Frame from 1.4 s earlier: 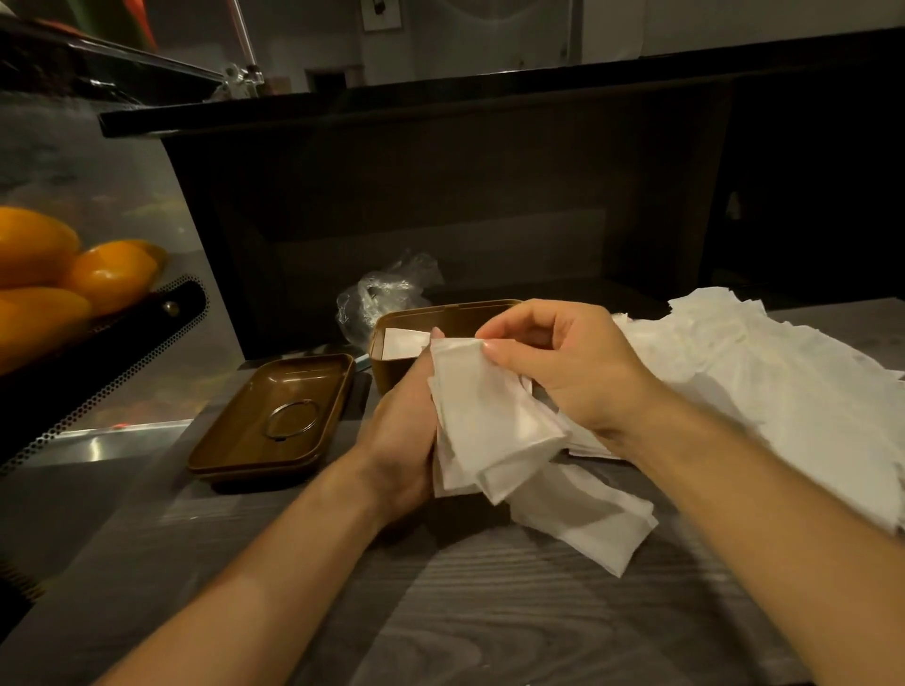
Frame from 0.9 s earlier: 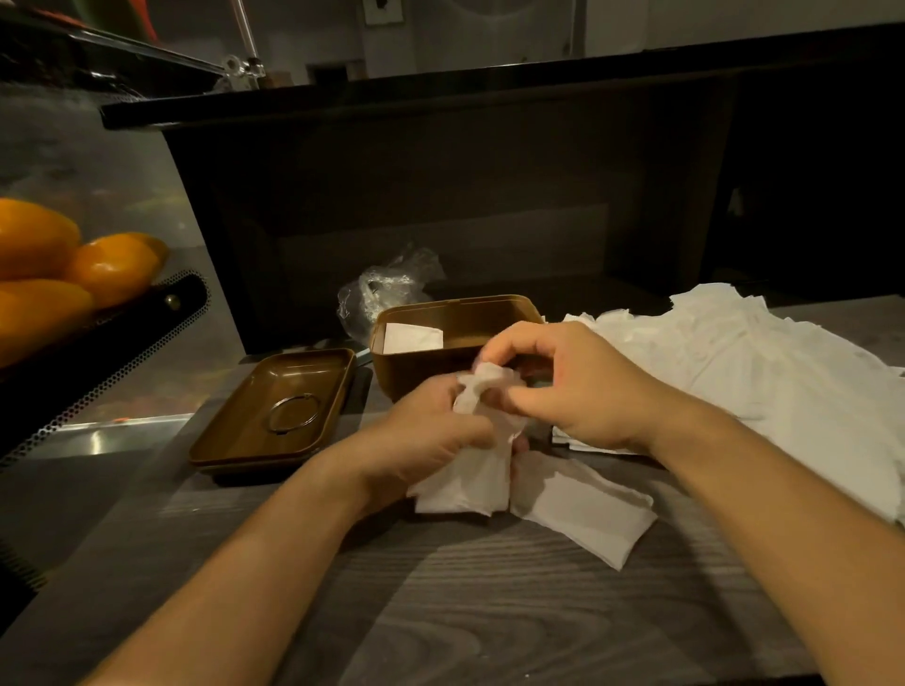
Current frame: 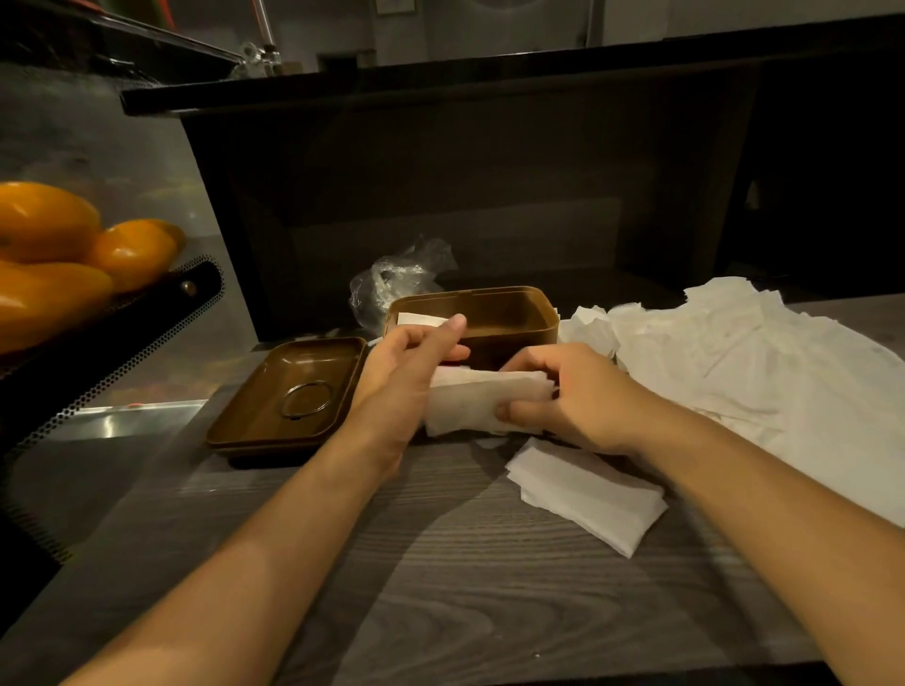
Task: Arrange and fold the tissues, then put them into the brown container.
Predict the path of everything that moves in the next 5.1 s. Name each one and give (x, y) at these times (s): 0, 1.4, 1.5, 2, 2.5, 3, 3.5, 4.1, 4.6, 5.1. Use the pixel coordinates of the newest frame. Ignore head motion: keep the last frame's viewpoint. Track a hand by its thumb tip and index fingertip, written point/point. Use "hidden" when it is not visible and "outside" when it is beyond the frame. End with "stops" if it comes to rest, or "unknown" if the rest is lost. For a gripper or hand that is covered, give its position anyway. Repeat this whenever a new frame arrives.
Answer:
stack of folded white tissues: (481, 400) (454, 399) (457, 402) (489, 439) (500, 399) (518, 334) (494, 281) (473, 321) stops
folded white tissue: (585, 494) (553, 464) (525, 426) hidden hidden hidden hidden hidden hidden hidden
left hand: (464, 320)/(457, 325) (467, 357)/(495, 360) (471, 331)/(501, 347) (527, 431)/(545, 381) (488, 414)/(485, 351) (505, 362)/(495, 347) (422, 299)/(440, 311) (441, 315)/(443, 333) (463, 305)/(472, 319) (612, 414)/(621, 374)
right hand: (493, 401)/(488, 375) (527, 434)/(523, 418) (509, 401)/(513, 387) (487, 382)/(483, 356) (504, 423)/(499, 370) (530, 328)/(533, 307) (504, 279)/(500, 263) (486, 318)/(498, 298) (508, 295)/(491, 304) (653, 376)/(639, 366)

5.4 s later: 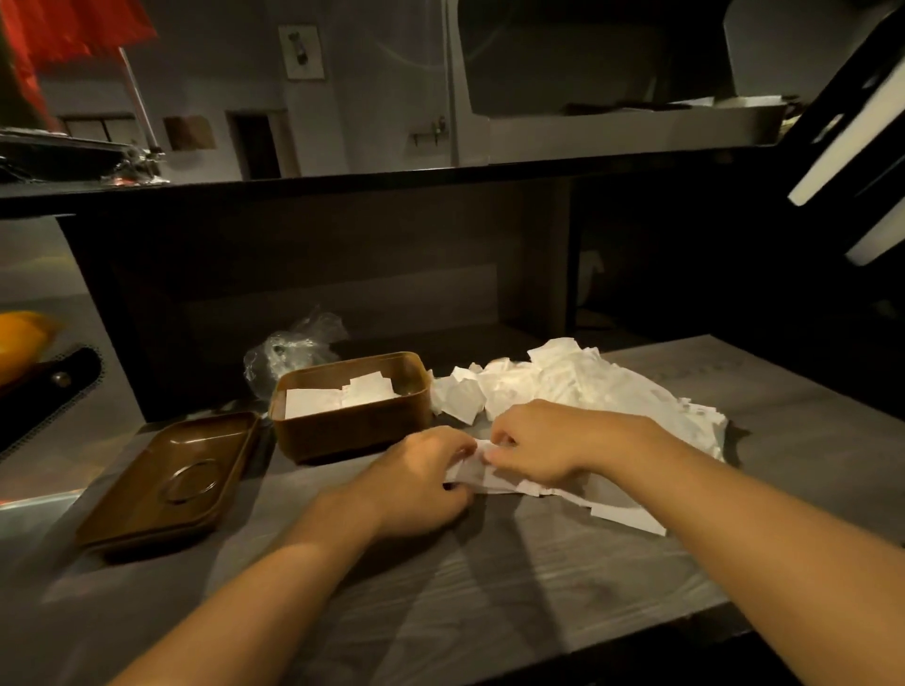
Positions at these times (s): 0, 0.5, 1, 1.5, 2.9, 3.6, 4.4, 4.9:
stack of folded white tissues: (495, 471) (462, 435) (412, 406) (367, 456) (359, 457) (370, 470) (391, 453) (372, 432)
left hand: (474, 486)/(483, 434) (401, 404)/(414, 421) (372, 372)/(401, 384) (390, 437)/(406, 409) (322, 386)/(382, 399) (372, 462)/(385, 419) (372, 473)/(383, 433) (366, 406)/(354, 385)
right hand: (484, 458)/(502, 462) (460, 420)/(465, 419) (421, 380)/(418, 394) (363, 402)/(362, 383) (369, 445)/(343, 427) (376, 419)/(367, 405) (393, 474)/(384, 445) (379, 442)/(377, 430)

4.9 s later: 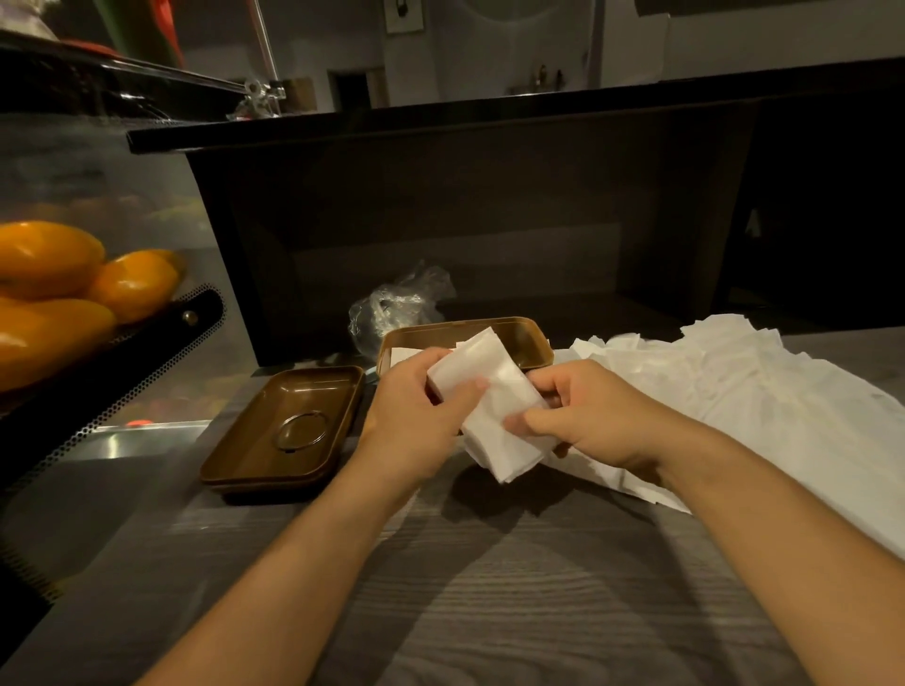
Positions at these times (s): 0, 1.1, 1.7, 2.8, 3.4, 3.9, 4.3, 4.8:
stack of folded white tissues: (491, 405) (508, 349) (498, 358) stops
loose bunch of white tissues: hidden hidden hidden hidden (769, 445) (832, 469) (802, 491) (717, 502)
left hand: (486, 374)/(472, 348) (499, 358)/(479, 341) (463, 360)/(468, 349) (484, 288)/(504, 288) (712, 427)/(707, 353) (774, 419)/(768, 340) (752, 418)/(726, 364) (607, 409)/(602, 394)
right hand: (497, 417)/(495, 403) (564, 317)/(558, 326) (571, 323)/(564, 334) (573, 335)/(566, 344) (792, 422)/(782, 352) (777, 494)/(754, 362) (704, 517)/(706, 365) (678, 450)/(682, 401)

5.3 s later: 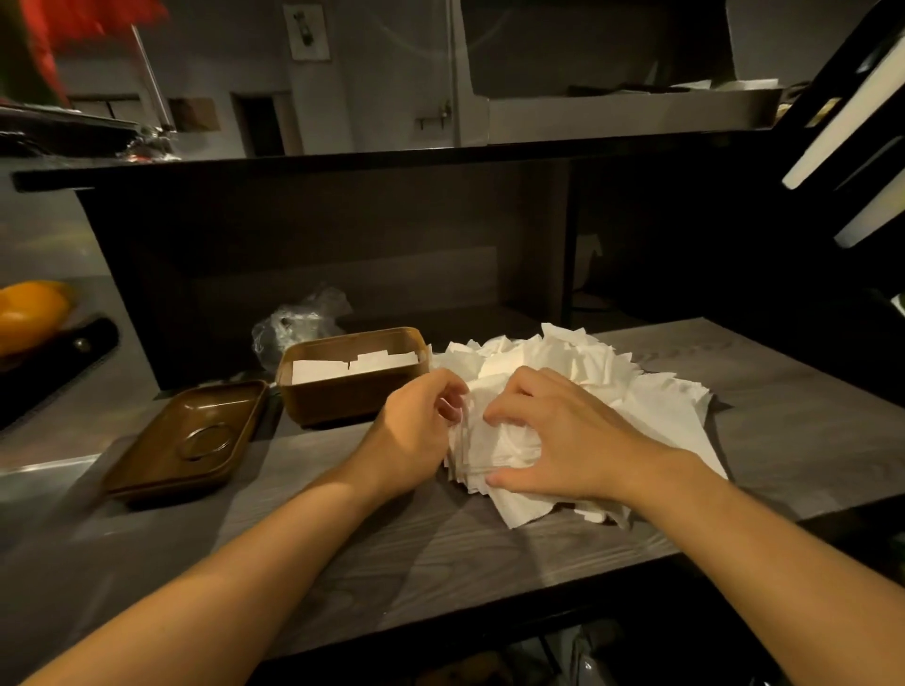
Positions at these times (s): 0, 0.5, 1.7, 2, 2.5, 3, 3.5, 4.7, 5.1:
loose bunch of white tissues: (502, 450) (497, 470) (374, 468) (376, 469) (371, 475) stops
stack of folded white tissues: hidden hidden hidden (407, 428) (386, 370) (342, 388) (314, 385) (311, 358) (262, 355)
left hand: (440, 411)/(470, 392) (489, 407)/(482, 384) (353, 399)/(368, 378) (343, 403)/(368, 386) (310, 336)/(364, 349) (376, 374)/(403, 363) (325, 352)/(351, 352) (359, 378)/(355, 355) (257, 302)/(314, 327)
right hand: (483, 482)/(478, 419) (473, 508)/(476, 397) (387, 449)/(390, 429) (389, 439)/(379, 427) (399, 321)/(387, 324) (379, 337)/(376, 330) (339, 477)/(332, 449) (408, 321)/(399, 315) (361, 375)/(348, 365)

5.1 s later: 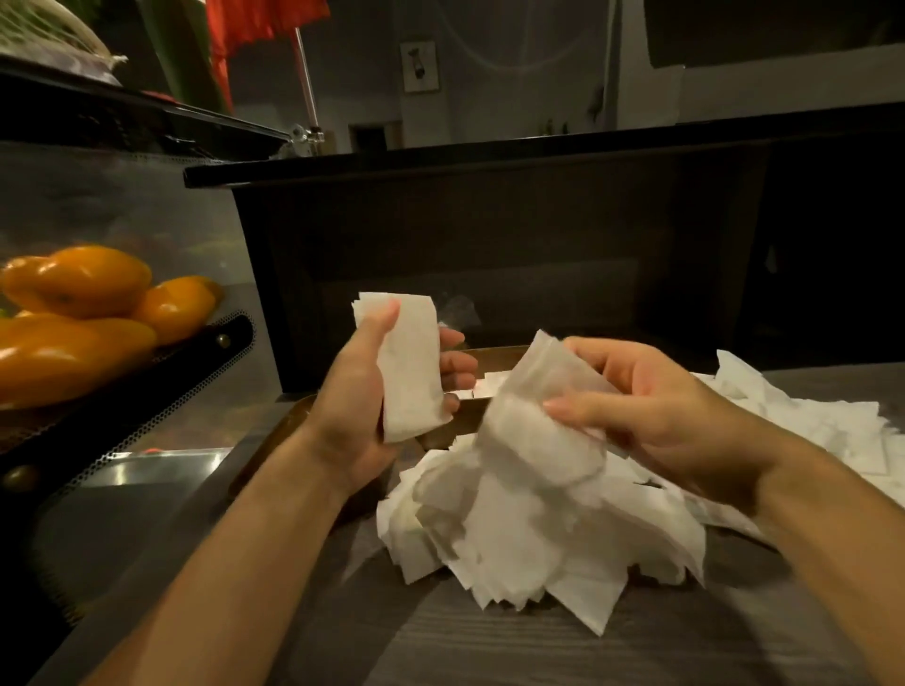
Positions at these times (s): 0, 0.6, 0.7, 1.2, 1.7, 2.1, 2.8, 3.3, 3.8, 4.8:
stack of folded white tissues: (407, 365) (509, 434) (524, 443) (475, 407) (468, 407) (471, 413) (420, 398) (432, 405) (437, 410) (506, 440)
white tissue: (544, 410) (520, 427) hidden hidden hidden hidden hidden hidden hidden hidden
white tissue: hidden hidden hidden hidden hidden (518, 540) (510, 537) (505, 535) (512, 523) (517, 440)
left hand: (409, 302)/(466, 336) (536, 356)/(599, 403) (578, 451)/(603, 436) (478, 352)/(528, 366) (480, 354)/(534, 374) (457, 352)/(501, 368) (432, 356)/(448, 349) (444, 360)/(463, 363) (451, 365)/(471, 361) (489, 335)/(566, 385)
right hand: (538, 403)/(516, 387) (514, 388)/(518, 352) (521, 371)/(521, 354) (476, 472)/(489, 427) (481, 444)/(482, 422) (526, 426)/(517, 405) (471, 515)/(469, 488) (517, 529)/(484, 480) (508, 547)/(481, 524) (506, 398)/(512, 392)

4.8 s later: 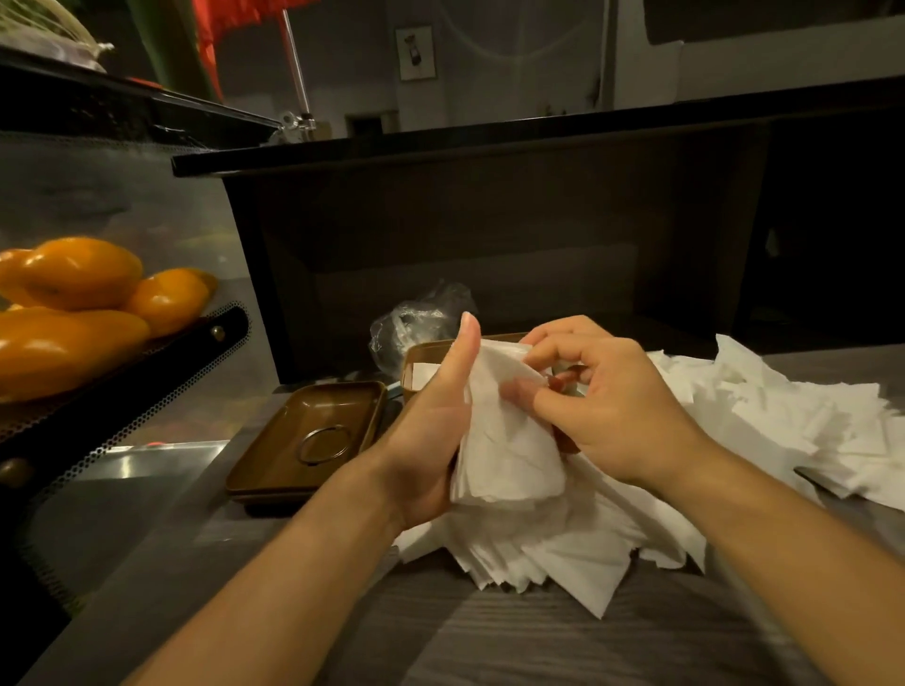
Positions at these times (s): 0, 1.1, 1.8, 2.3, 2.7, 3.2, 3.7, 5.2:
stack of folded white tissues: (502, 427) (435, 392) (429, 384) (460, 361) (451, 362) (405, 346) (406, 357) (436, 369)
crumpled white tissue: hidden (502, 473) (517, 400) (552, 365) (581, 326) (514, 432) (527, 376) (513, 382)
left hand: (483, 321)/(562, 371) (455, 401)/(458, 362) (453, 389)/(458, 376) (541, 385)/(514, 344) (502, 387)/(494, 351) (438, 321)/(420, 307) (414, 288)/(462, 307) (475, 347)/(458, 336)
right hand: (501, 385)/(508, 379) (486, 491)/(483, 481) (525, 376)/(516, 380) (561, 334)/(522, 337) (583, 330)/(573, 312) (513, 410)/(508, 418) (528, 376)/(527, 365) (517, 368)/(510, 376)

